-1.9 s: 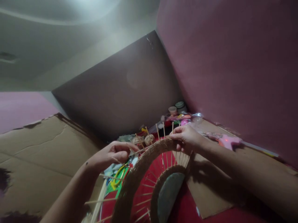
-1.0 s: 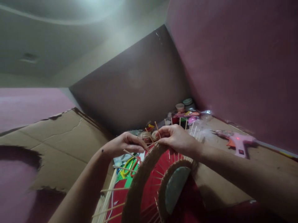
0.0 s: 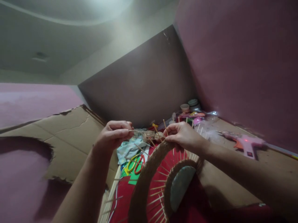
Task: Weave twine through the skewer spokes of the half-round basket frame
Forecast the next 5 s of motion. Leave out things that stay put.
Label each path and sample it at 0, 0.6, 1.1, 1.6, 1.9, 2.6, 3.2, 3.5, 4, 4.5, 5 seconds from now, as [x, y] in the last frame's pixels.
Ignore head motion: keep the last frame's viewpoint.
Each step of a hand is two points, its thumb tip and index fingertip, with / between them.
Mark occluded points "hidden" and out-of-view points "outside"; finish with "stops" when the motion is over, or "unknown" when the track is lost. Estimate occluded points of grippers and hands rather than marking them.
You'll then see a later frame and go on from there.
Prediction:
half-round woven skewer frame: [164, 168] [164, 171] [163, 174] [158, 185] [160, 179] [159, 177] [149, 188] [157, 184] [154, 171] [152, 167] [152, 169]
strand of jute twine: [144, 140] [143, 151] [142, 163] [139, 163] [133, 163] [132, 169] [136, 179] [137, 177] [134, 166] [126, 166] [130, 166]
right hand: [166, 139]/[165, 139] [167, 140]/[166, 139] [167, 139]/[164, 133] [150, 156]/[145, 154] [147, 158]/[146, 158] [150, 157]/[148, 157] [149, 160]/[142, 157] [144, 169]/[137, 165] [144, 156]/[143, 160] [145, 154]/[143, 157] [149, 154]/[143, 156]

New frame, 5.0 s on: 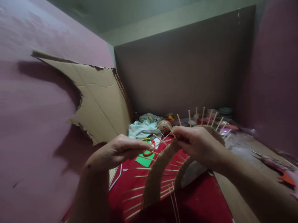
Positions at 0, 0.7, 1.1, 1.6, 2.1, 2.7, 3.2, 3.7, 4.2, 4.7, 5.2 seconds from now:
half-round woven skewer frame: [182, 157] [182, 158] [180, 160] [181, 162] [183, 159] [185, 151] [184, 150] [183, 150] [189, 149] [195, 148] [193, 149]
strand of jute twine: [159, 144] [159, 152] [162, 153] [159, 157] [145, 152] [148, 150] [151, 152] hidden hidden hidden hidden
pair of loose wooden skewers: [175, 203] [175, 203] [175, 203] [175, 203] [175, 203] [175, 203] [175, 203] [175, 203] [175, 193] [150, 218] hidden
left hand: [141, 155]/[152, 150] [154, 159]/[153, 160] [154, 161]/[161, 158] [151, 164]/[157, 164] [131, 163]/[132, 163] [142, 150]/[142, 151] [149, 155]/[150, 156] [142, 154]/[146, 152] [185, 216]/[180, 199] outside [132, 158]/[134, 153]
right hand: [182, 141]/[174, 141] [179, 141]/[175, 141] [177, 139]/[170, 122] [167, 151]/[166, 154] [168, 146]/[170, 152] [166, 139]/[166, 144] stops

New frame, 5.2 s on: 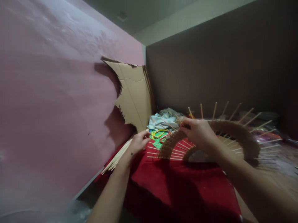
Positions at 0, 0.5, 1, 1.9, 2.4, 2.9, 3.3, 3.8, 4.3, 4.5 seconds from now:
half-round woven skewer frame: [207, 140] [201, 140] [200, 142] [193, 139] [195, 139] [196, 139] [196, 139] [197, 140] [195, 138] [198, 138]
strand of jute twine: hidden hidden hidden [162, 145] [156, 145] [157, 144] [155, 146] [161, 146] [163, 143] hidden
left hand: [151, 139]/[153, 137] [163, 146]/[164, 145] [162, 148]/[168, 143] [156, 148]/[159, 147] [150, 148]/[151, 146] [148, 148]/[152, 145] [148, 149]/[149, 149] [159, 150]/[161, 148] [160, 147]/[163, 143] [165, 140]/[169, 139]
right hand: [182, 127]/[182, 131] [182, 127]/[181, 131] [183, 125]/[179, 123] [172, 142]/[167, 138] [171, 142]/[167, 138] [172, 142]/[167, 138] [172, 142]/[167, 137] [172, 142]/[166, 137] [171, 142]/[165, 137] [170, 142]/[161, 135]

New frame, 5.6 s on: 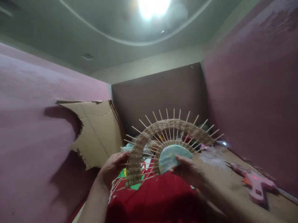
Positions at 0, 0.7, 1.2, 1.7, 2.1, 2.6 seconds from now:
half-round woven skewer frame: [171, 142] [179, 138] [180, 139] [180, 137] [184, 136] [187, 133]
strand of jute twine: hidden [151, 179] [151, 180] [150, 179] [148, 170] [149, 162]
left hand: [128, 152]/[133, 153] [142, 157]/[145, 156] [146, 162]/[149, 157] [142, 157]/[142, 159] [136, 158]/[139, 160] [138, 158]/[139, 153]
right hand: [176, 155]/[173, 154] [186, 156]/[188, 153] [185, 159]/[188, 157] [186, 155]/[187, 154] [187, 154]/[188, 152] [187, 153]/[189, 151]

